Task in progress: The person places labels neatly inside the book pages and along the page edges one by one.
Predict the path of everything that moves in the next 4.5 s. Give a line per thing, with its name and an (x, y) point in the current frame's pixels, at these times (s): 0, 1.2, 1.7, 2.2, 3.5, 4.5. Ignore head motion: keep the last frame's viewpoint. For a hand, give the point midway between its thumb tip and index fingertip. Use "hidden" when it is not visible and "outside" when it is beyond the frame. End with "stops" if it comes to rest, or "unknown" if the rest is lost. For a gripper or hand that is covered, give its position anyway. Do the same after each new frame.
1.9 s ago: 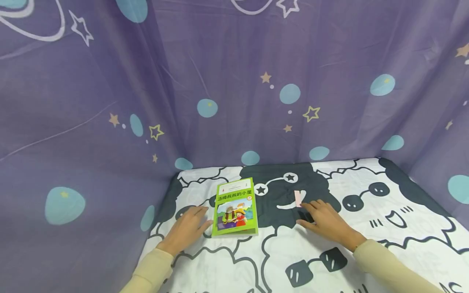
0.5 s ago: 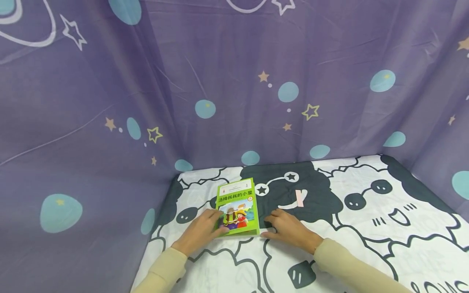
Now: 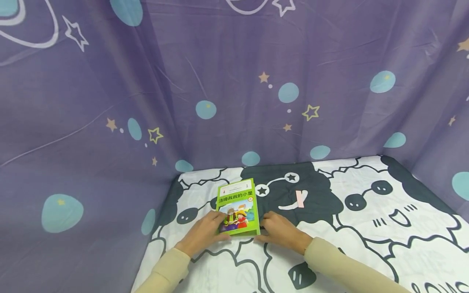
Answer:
green children's book: (238, 208) (238, 209) (238, 207) (238, 207) (227, 208) (219, 210)
left hand: (224, 227) (230, 219) (239, 229) (237, 230) (214, 225) (212, 223)

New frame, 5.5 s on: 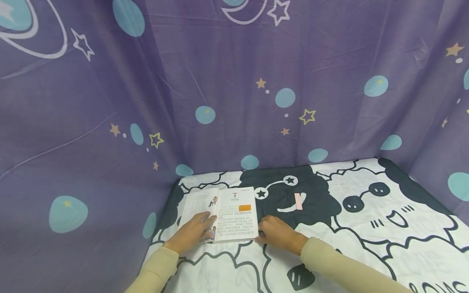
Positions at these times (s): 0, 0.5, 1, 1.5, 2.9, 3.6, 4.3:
right hand: (251, 237) (253, 238) (260, 232) (277, 213) (296, 206) (295, 203) (292, 200)

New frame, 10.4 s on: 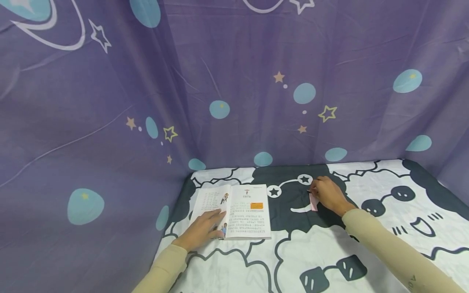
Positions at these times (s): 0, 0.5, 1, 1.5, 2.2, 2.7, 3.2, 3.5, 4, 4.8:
pink sticky label: (312, 197) (309, 192) (302, 190) (295, 189) (284, 188) (276, 188) (269, 188) (264, 189) (259, 190) (258, 190)
right hand: (308, 192) (304, 191) (298, 191) (290, 191) (280, 189) (273, 189) (266, 187) (261, 188) (256, 189) (255, 192)

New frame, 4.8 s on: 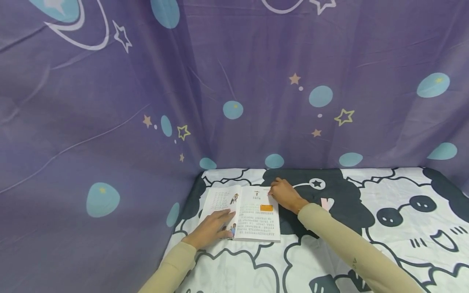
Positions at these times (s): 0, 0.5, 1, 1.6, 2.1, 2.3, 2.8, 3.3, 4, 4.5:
right hand: (265, 194) (267, 197) (270, 197) (289, 196) (305, 200) (310, 202) (320, 210) (322, 215) (321, 214) (322, 211)

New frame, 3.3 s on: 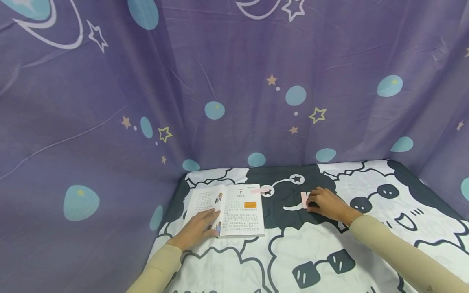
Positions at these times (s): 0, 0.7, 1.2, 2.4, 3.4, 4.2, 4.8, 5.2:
right hand: (302, 208) (301, 207) (302, 204) (297, 195) (298, 191) stops

